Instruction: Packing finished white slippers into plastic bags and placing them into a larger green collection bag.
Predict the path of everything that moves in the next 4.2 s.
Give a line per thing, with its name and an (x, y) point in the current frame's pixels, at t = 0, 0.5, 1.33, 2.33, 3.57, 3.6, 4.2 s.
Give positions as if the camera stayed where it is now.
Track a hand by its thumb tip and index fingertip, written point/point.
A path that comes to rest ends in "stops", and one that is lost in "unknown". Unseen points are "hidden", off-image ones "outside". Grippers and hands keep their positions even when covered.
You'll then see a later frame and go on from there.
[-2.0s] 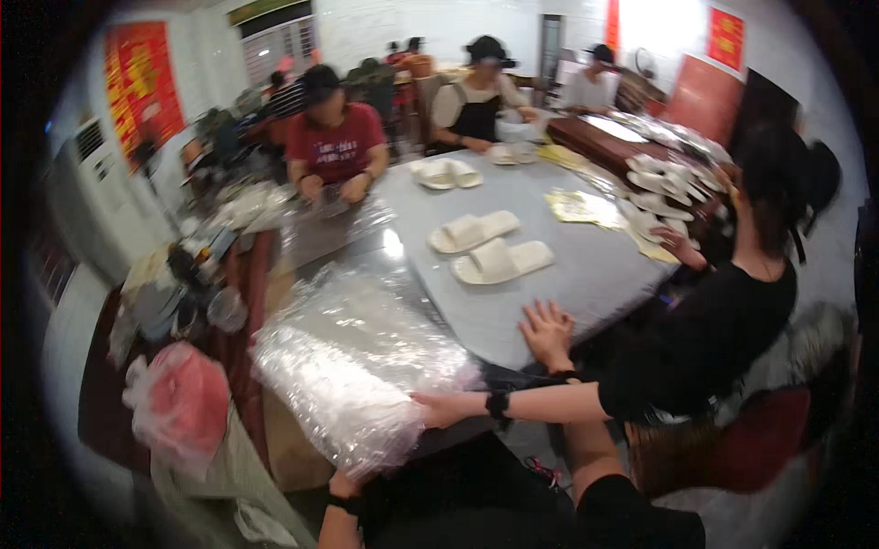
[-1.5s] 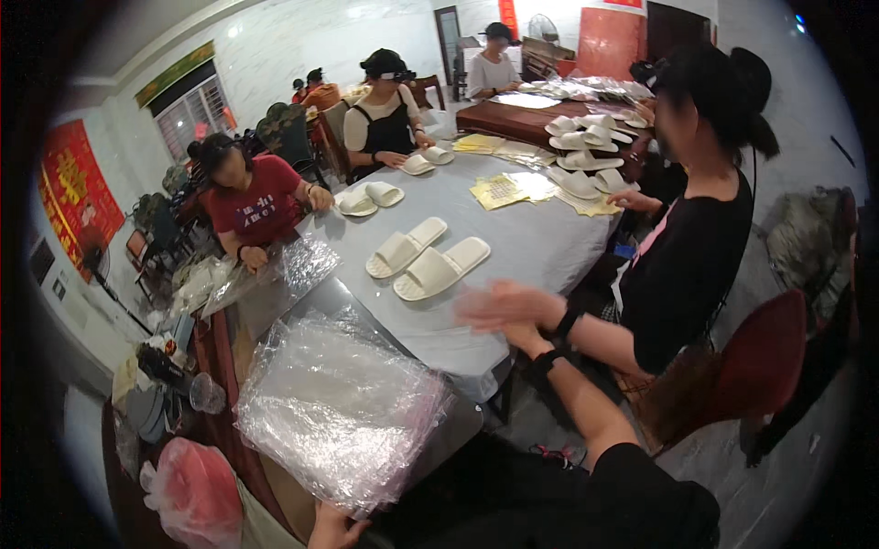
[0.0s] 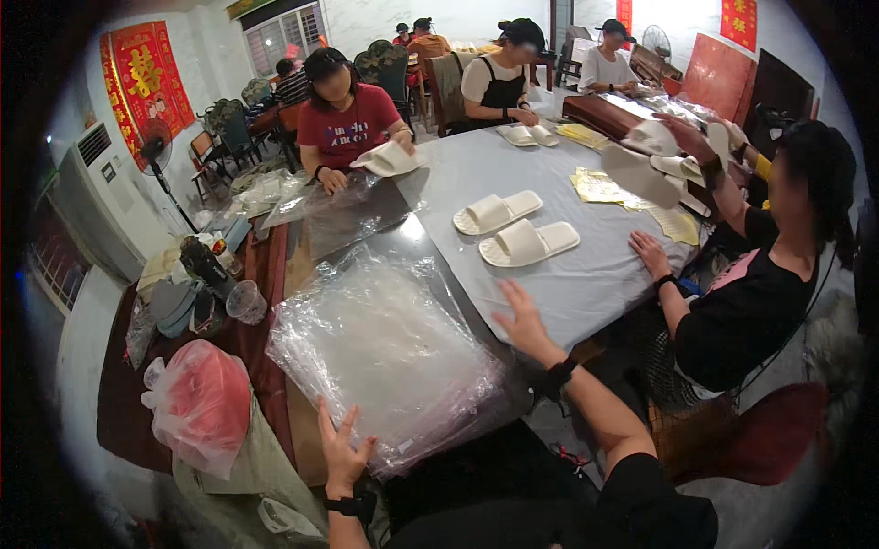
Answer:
pair of white slippers: hidden hidden (551, 294) (557, 274) (530, 305) (530, 303) (545, 304)
left hand: (376, 437)/(356, 409) (379, 438)/(357, 412) (381, 436)/(360, 410) (383, 403)/(373, 370) (414, 441)/(405, 414) (413, 442)/(405, 415) (422, 450)/(409, 417)
right hand: (492, 319)/(495, 283) (548, 269)/(565, 238) (555, 293)/(559, 276) (578, 272)/(571, 269) (540, 316)/(529, 296) (542, 318)/(531, 297) (552, 324)/(545, 313)

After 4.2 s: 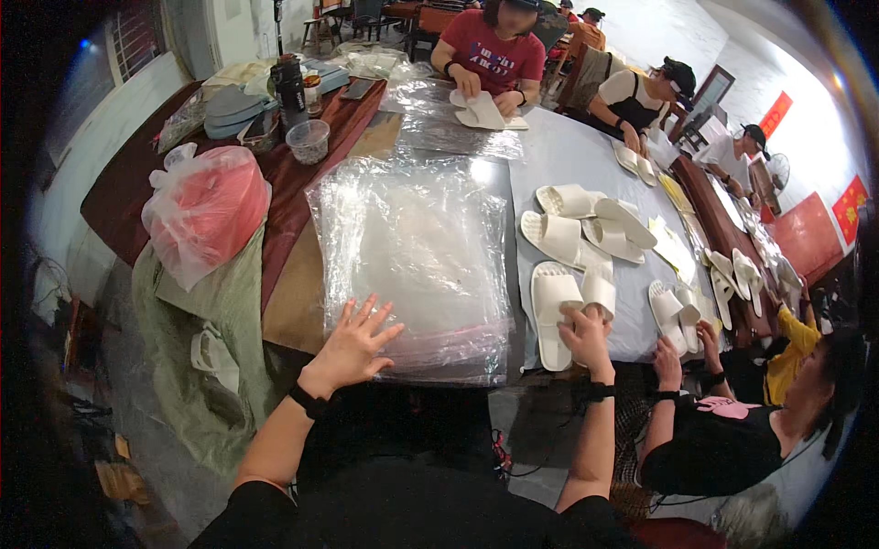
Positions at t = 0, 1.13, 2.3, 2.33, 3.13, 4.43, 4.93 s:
pair of white slippers: (571, 305) (506, 384) (461, 276) (459, 274) (462, 256) (460, 271) (460, 276)
clear plastic bag: (415, 264) (407, 266) (440, 275) (439, 273) (455, 270) (452, 282) (442, 279)
left hand: (391, 364)/(400, 327) (395, 345)/(408, 328) (455, 355)/(478, 335) (451, 355)/(475, 337) (420, 352)/(442, 318) (358, 346)/(393, 339) (375, 323)/(386, 315)
right hand: (567, 325)/(566, 312) (541, 409)/(525, 392) (462, 310)/(468, 291) (459, 303)/(465, 284) (443, 320)/(458, 288) (517, 373)/(502, 353) (521, 339)/(521, 339)

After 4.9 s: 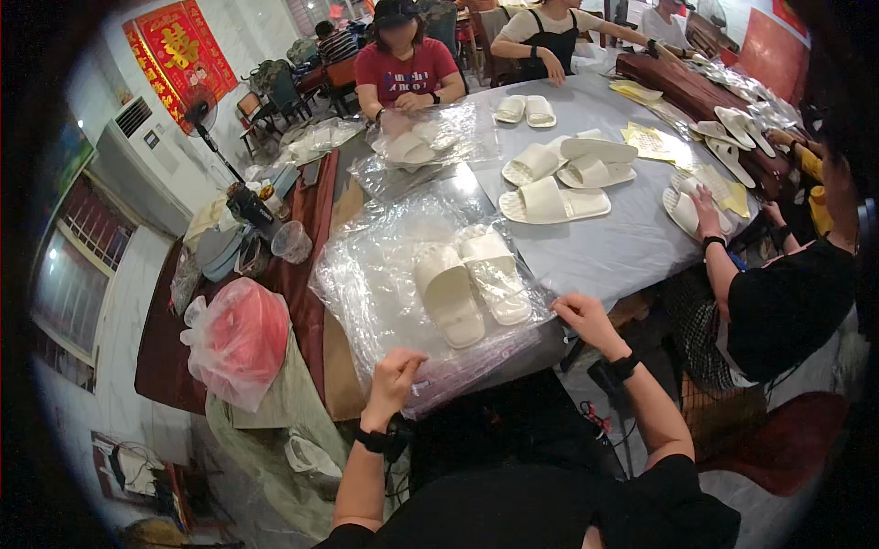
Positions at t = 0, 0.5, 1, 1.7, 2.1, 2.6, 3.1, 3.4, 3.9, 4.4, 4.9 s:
pair of white slippers: (471, 285) (474, 282) (464, 307) (340, 318) (223, 456) (276, 461) (310, 439) (305, 445) hidden hidden hidden
clear plastic bag: (450, 299) (454, 293) (454, 305) (336, 323) (211, 468) (274, 460) (311, 439) (307, 445) hidden hidden hidden
left hand: (419, 364)/(426, 352) (423, 349)/(425, 308) (484, 353)/(478, 309) (312, 365)/(329, 355) (231, 512)/(234, 495) (290, 467)/(279, 466) (338, 429)/(319, 414) (318, 434)/(303, 425) unknown
right hand: (558, 310)/(558, 311) (560, 308)/(555, 279) (529, 336)/(513, 291) (492, 369)/(474, 347) (511, 350)/(491, 329) (521, 340)/(507, 320) (530, 338)/(518, 317) (534, 340)/(524, 318) (519, 361)/(508, 338) (498, 369)/(481, 346) (493, 365)/(481, 344)

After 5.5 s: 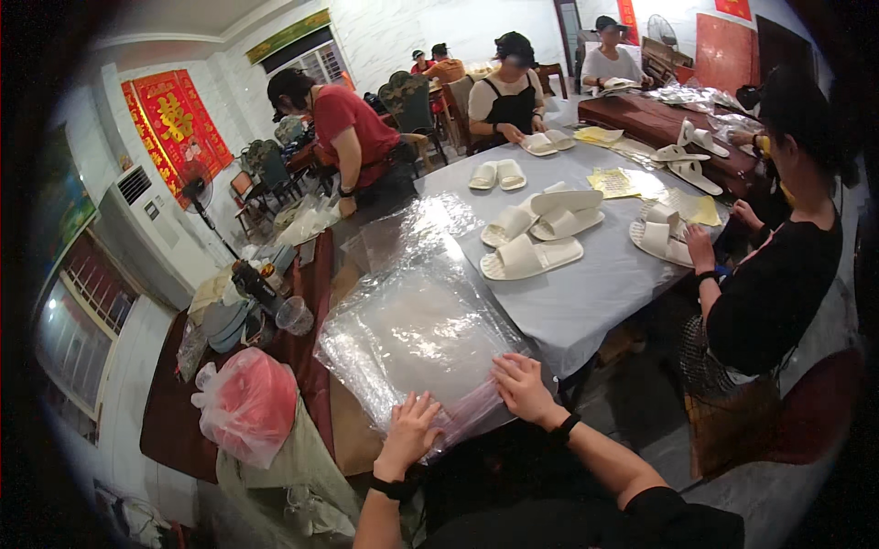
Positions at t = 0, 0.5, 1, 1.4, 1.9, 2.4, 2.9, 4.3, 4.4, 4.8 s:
pair of white slippers: (567, 213) (567, 213) (567, 213) (567, 213) (567, 213) (567, 213) (571, 222) (566, 259) (566, 263) (572, 288)
right hand: (502, 388)/(493, 372) (493, 405)/(475, 393) (500, 407)/(485, 397) (497, 413)/(484, 406) (504, 394)/(492, 385) (556, 252)/(567, 225) (560, 244)/(568, 230) (564, 244)/(565, 246) (565, 248)/(567, 251) (582, 279)/(577, 277)

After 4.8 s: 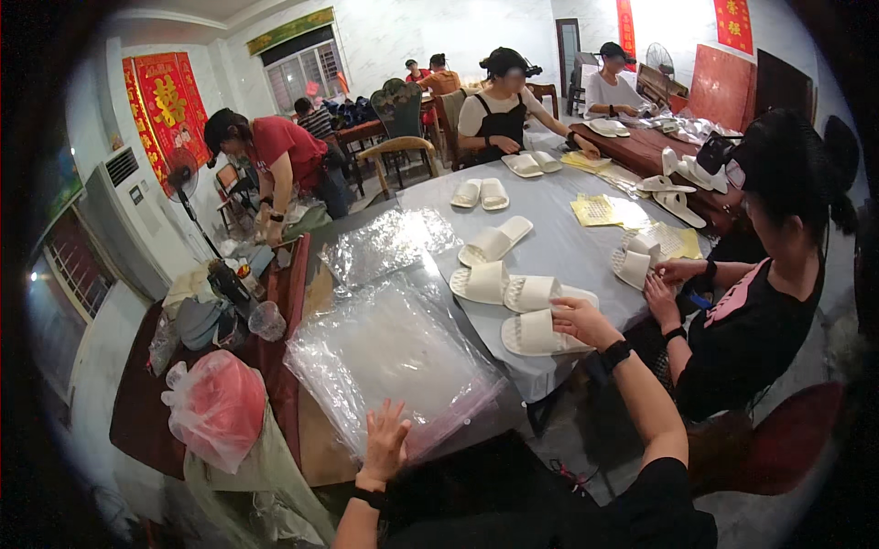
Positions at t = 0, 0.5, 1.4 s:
pair of white slippers: (545, 314) (537, 319) (438, 430)
left hand: (402, 438)/(410, 424) (404, 435)/(410, 426) (416, 421)/(409, 385)
right hand: (556, 304)/(551, 302) (563, 334)/(549, 330) (523, 437)/(502, 420)

